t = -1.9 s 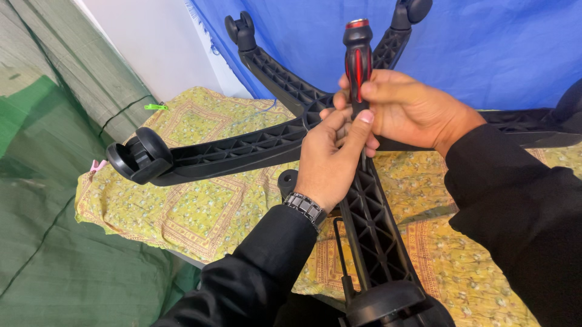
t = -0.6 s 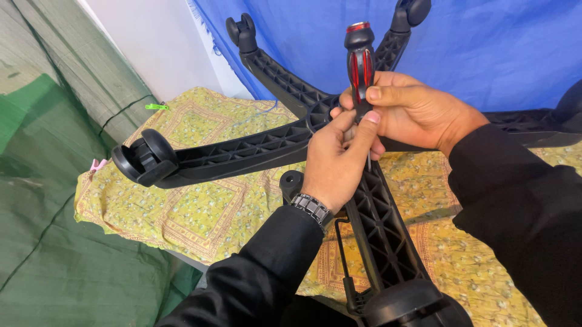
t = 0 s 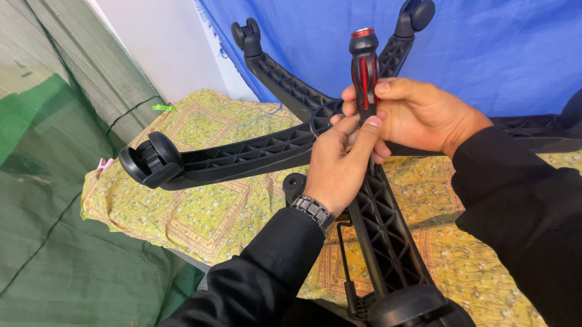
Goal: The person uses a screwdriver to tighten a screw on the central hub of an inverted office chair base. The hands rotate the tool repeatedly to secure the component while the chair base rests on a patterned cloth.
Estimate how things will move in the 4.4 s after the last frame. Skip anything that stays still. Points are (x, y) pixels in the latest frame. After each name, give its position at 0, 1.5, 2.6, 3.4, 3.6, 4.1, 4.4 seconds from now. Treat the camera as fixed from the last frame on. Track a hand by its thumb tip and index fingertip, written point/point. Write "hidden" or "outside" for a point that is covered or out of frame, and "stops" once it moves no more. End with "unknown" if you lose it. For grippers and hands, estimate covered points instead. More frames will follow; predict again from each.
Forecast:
red and black screwdriver: (366, 102) (372, 96) (375, 95) (375, 96) (375, 96) (378, 94) (381, 95)
right hand: (382, 85)/(354, 99) (378, 83)/(359, 92) (378, 82)/(358, 88) (376, 82)/(358, 90) (377, 82)/(360, 88) (387, 77)/(361, 86) (383, 83)/(365, 87)

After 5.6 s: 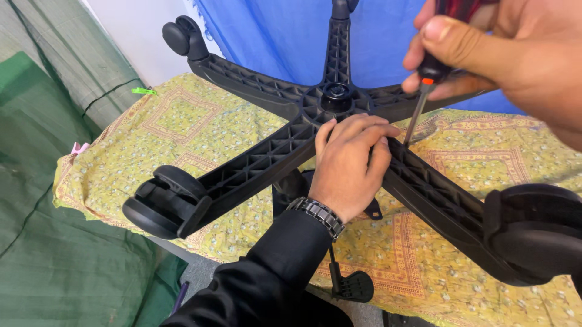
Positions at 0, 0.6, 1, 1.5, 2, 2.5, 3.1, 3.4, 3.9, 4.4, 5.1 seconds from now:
red and black screwdriver: (441, 50) (387, 89) (359, 93) (339, 102) (327, 104) (315, 106) (313, 114) (308, 116) stops
black five-legged chair base with casters: (336, 109) (333, 106) (325, 108) (320, 114) (318, 119) (315, 122) (323, 132) (323, 133) (321, 133) (321, 133) (318, 124)
left hand: (381, 143)/(394, 134) (365, 145)/(376, 130) (353, 142)/(356, 143) (353, 149)/(363, 156) (344, 156)/(354, 154) (330, 158)/(339, 156) (315, 163)/(327, 169) (311, 164)/(323, 170) (314, 166)/(323, 167) (315, 165)/(321, 171) (318, 157)/(319, 160)
right hand: (433, 26)/(425, 32) (391, 71)/(359, 76) (362, 73)/(338, 91) (345, 85)/(305, 89) (337, 87)/(305, 99) (322, 90)/(293, 99) (315, 98)/(297, 108) (305, 103)/(287, 111) (313, 103)/(283, 109) (309, 103)/(287, 110) (317, 101)/(287, 111)

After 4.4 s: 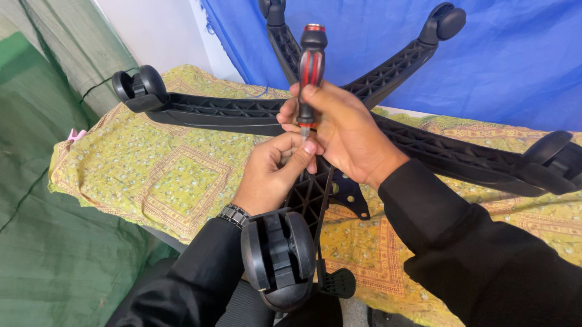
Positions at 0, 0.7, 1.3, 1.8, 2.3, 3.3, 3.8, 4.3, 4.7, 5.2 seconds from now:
red and black screwdriver: (308, 97) (309, 98) (302, 97) (307, 92) (306, 90) (307, 91) (306, 87) stops
black five-legged chair base with casters: (322, 113) (318, 105) (304, 109) (299, 110) stops
left hand: (313, 147)/(318, 154) (316, 139)/(317, 142) (310, 122)/(309, 121) (310, 112)/(315, 118) (307, 111)/(317, 118) (294, 107)/(315, 120) (302, 107)/(317, 116) (301, 104)/(318, 117) (307, 108)/(322, 117) (310, 110)/(321, 116)
right hand: (311, 84)/(289, 91) (319, 82)/(289, 92) (300, 82)/(284, 88) (318, 81)/(286, 87) (314, 79)/(284, 85) (318, 79)/(293, 91) (301, 75)/(290, 87) (301, 76)/(294, 83) (305, 80)/(297, 87) (305, 70)/(290, 85)

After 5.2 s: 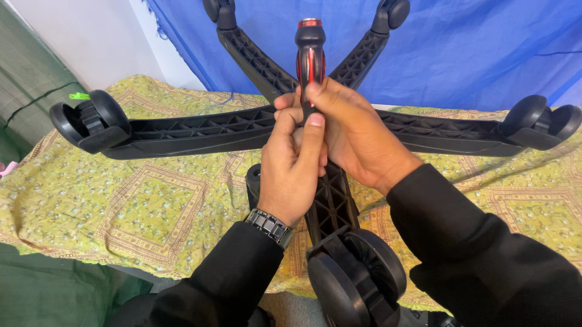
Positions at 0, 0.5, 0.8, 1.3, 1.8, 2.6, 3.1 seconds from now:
right hand: (313, 76)/(292, 92) (327, 78)/(294, 90) (315, 85)/(300, 93) (306, 76)/(288, 91) (335, 93)/(305, 103) (327, 81)/(293, 98) (332, 88)/(297, 99)

